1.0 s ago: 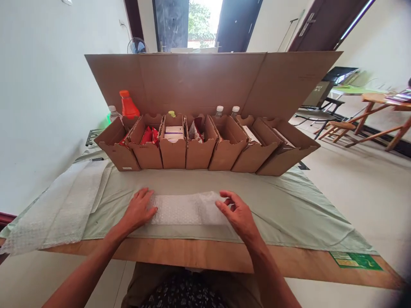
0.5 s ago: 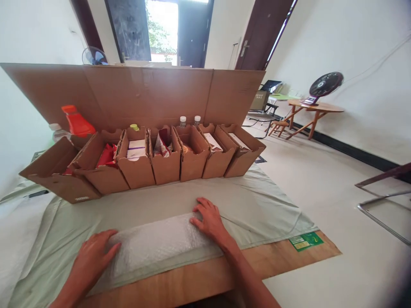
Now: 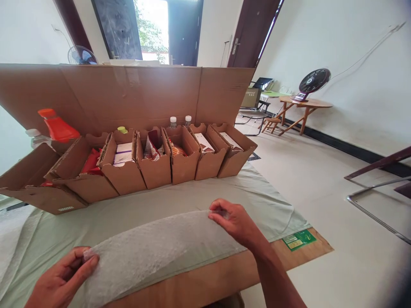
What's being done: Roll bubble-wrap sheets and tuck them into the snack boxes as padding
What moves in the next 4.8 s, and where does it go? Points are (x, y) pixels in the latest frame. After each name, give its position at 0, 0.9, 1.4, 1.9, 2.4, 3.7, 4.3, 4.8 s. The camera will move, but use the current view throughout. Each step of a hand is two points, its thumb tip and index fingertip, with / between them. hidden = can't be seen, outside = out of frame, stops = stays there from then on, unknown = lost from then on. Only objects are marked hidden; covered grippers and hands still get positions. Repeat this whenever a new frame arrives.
bubble-wrap sheet: (157, 246) (168, 245) (165, 247) (164, 260) (155, 242) (157, 243) (157, 244) (153, 254)
right hand: (206, 215)/(207, 216) (212, 230)/(207, 222) (208, 219)/(206, 220) (193, 296)/(193, 262) (179, 268)/(173, 257) (178, 281)/(166, 273) (177, 271)/(166, 261) (172, 267)/(164, 256)

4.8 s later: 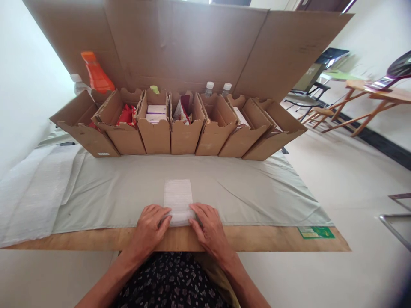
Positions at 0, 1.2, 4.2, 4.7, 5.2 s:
bubble-wrap sheet: (179, 205) (177, 216) hidden hidden hidden
bubble-wrap sheet: hidden hidden (36, 184) (99, 185) (166, 187)
left hand: (169, 215)/(172, 211) (171, 211)/(166, 195) (26, 203)/(18, 199) unknown

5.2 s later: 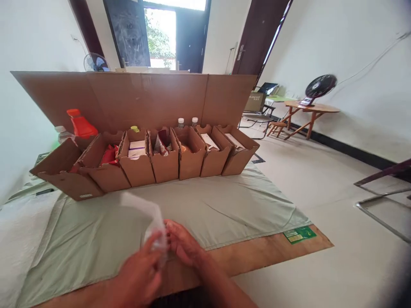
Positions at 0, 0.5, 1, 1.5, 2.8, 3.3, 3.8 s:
bubble-wrap sheet: (149, 218) (172, 241) (171, 246) (169, 231) (167, 242) (167, 244) (169, 235)
left hand: (149, 268)/(154, 269) (179, 271)/(180, 261) (156, 305)/(178, 281) (158, 259)/(160, 248) (158, 272)/(163, 262) (157, 269)/(161, 255) (150, 250)/(145, 236)
right hand: (166, 222)/(154, 225) (187, 205)/(189, 194) (199, 288)/(181, 274) (193, 251)/(191, 237) (180, 264)/(172, 260) (180, 264)/(172, 257) (179, 249)/(173, 241)

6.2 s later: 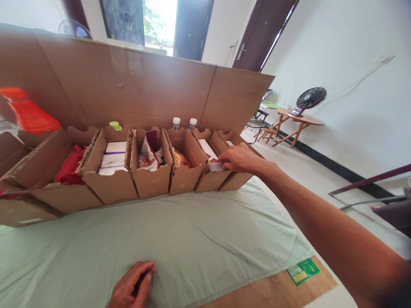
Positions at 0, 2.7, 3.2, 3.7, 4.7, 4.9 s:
cardboard bin with white chocolate-print carton: (240, 167) (249, 177) (264, 287) (232, 246) (141, 236) (139, 236)
right hand: (225, 165)/(222, 168) (262, 185)/(256, 190) (222, 231)/(221, 243) (266, 279)/(259, 254) (185, 255)/(188, 219) (183, 255)/(186, 219)

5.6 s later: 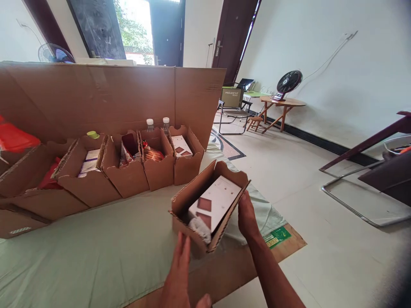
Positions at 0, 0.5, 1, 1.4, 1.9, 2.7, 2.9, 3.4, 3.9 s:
cardboard bin with white chocolate-print carton: (209, 208) (225, 166) (220, 152) (220, 151) (215, 150) (211, 146) stops
cardboard bin with white chocolate-print carton: (186, 154) (186, 154) (186, 154) (186, 154) (186, 154) (193, 171) (215, 207) (220, 221) (95, 211)
left hand: (200, 292)/(186, 235) (238, 226)/(231, 194) (196, 228)/(203, 217) (192, 227)/(198, 218) (194, 228)/(200, 220) (181, 227)/(183, 212) (167, 233)/(158, 210) (184, 223)/(182, 202) (59, 280)/(41, 245)
right hand: (240, 192)/(232, 180) (235, 188)/(230, 176) (231, 166)/(228, 161) (230, 158)/(223, 149) (227, 157)/(221, 153) (208, 183)/(201, 185) (255, 235)/(242, 230) (234, 264)/(245, 242) (168, 257)/(178, 221)

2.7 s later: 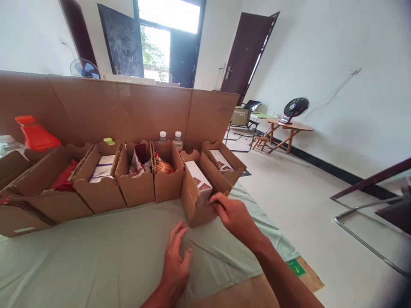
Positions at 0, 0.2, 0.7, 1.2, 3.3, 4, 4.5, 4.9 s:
cardboard bin with white chocolate-print carton: (202, 189) (225, 231) (229, 248) (114, 223) (219, 216) (213, 195) (197, 168) (197, 168)
left hand: (185, 248)/(188, 232) (171, 254)/(164, 227) (191, 246)/(188, 220) (67, 298)/(55, 254) (190, 216)/(185, 198) (198, 222)/(194, 202) (189, 216)/(183, 204) (188, 217)/(183, 206)
right hand: (217, 204)/(210, 204) (270, 272)/(255, 263) (243, 303)/(256, 277) (179, 286)/(189, 245) (233, 254)/(236, 242) (220, 230)/(227, 224) (202, 220)/(201, 208) (196, 207)/(194, 193)

